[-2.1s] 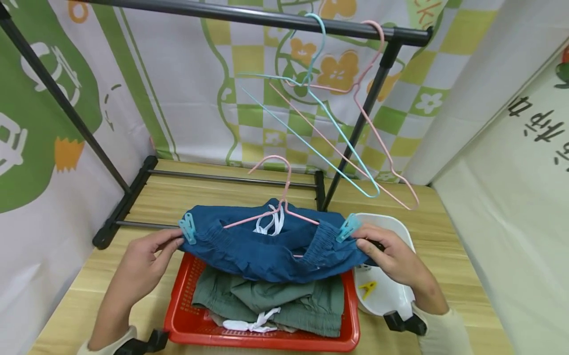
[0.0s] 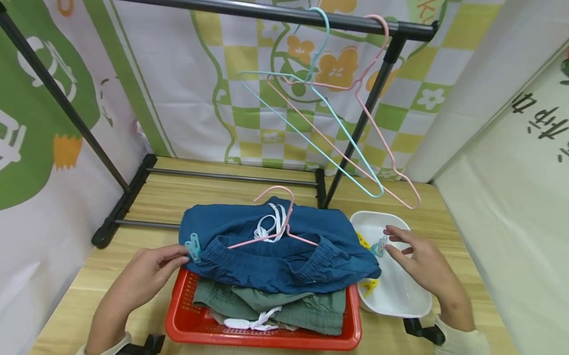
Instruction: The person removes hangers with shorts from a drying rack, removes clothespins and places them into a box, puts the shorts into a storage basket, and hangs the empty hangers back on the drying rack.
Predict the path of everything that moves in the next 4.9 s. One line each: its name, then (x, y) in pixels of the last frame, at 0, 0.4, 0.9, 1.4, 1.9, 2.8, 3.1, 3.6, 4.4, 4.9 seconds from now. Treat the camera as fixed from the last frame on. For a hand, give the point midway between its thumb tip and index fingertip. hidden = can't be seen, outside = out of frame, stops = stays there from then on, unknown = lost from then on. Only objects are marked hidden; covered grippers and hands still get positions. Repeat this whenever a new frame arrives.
teal clothespin: (377, 249) (378, 253) (380, 263) stops
teal clothespin: (193, 248) (193, 248) (193, 248) (193, 247) (193, 245) (188, 249) (191, 240) (285, 233) (384, 258) hidden
right hand: (386, 236) (329, 244) (210, 246) (197, 244) (196, 244) (184, 241) (191, 244) (288, 233) (385, 256) (372, 245)

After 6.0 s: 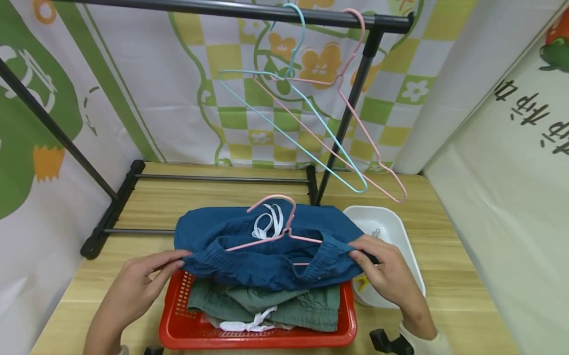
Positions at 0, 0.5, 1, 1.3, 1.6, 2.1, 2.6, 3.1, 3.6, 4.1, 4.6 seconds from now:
blue shorts with white drawstring: (267, 251) (271, 249) (274, 249) (274, 247) (275, 247) (277, 247) (275, 249) stops
pink wire hanger: (284, 241) (294, 237) (297, 236) (302, 229) (313, 229) (334, 223) (316, 231) (307, 236) (298, 239) (291, 242) (270, 239)
left hand: (191, 260) (191, 258) (194, 259) (196, 259) (192, 259) (191, 262) (203, 267) (206, 260) (200, 259) (199, 266) (179, 259)
right hand: (351, 251) (361, 246) (341, 238) (345, 231) (356, 230) (368, 227) (355, 233) (346, 238) (339, 240) (336, 241) (353, 245)

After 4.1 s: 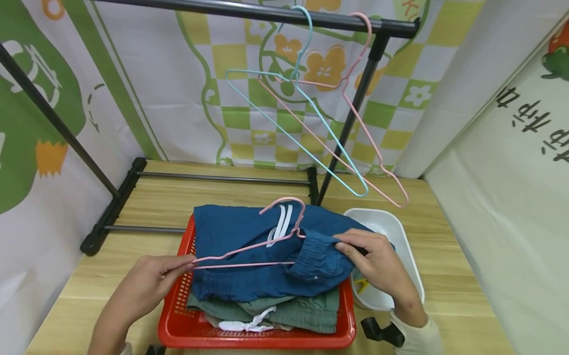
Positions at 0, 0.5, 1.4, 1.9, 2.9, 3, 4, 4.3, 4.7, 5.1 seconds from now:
pink wire hanger: (293, 243) (272, 239) (219, 231) (215, 233) (260, 236) (260, 236) (279, 154) (288, 112) (285, 91) (279, 104)
left hand: (200, 264) (180, 257) (139, 250) (138, 247) (169, 248) (171, 247) (208, 247) stops
right hand: (337, 243) (354, 247) (358, 248) (356, 246) (356, 262) (358, 260) (372, 206) (373, 172) (365, 147) (357, 149)

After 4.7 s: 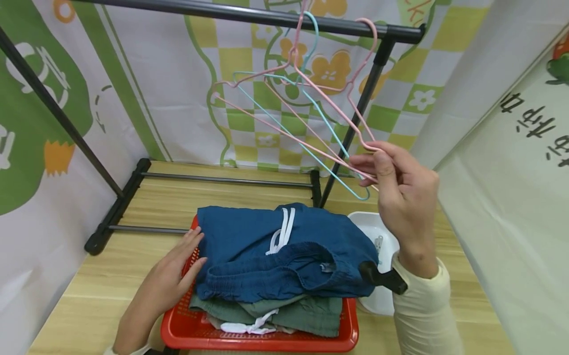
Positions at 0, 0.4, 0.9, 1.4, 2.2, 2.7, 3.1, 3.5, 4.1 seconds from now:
blue shorts with white drawstring: (283, 254) (283, 254) (283, 254) (283, 254) (283, 254) (283, 254) (282, 253) (283, 249) (282, 239)
pink wire hanger: (291, 94) (284, 107) (277, 114) (271, 106) stops
left hand: (211, 247) (211, 247) (211, 247) (207, 243) (232, 222) (252, 214) (254, 217) (251, 211) (250, 197)
right hand: (369, 151) (361, 152) (354, 164) (351, 191) (347, 225) (330, 214) (325, 217) (331, 216) (315, 205)

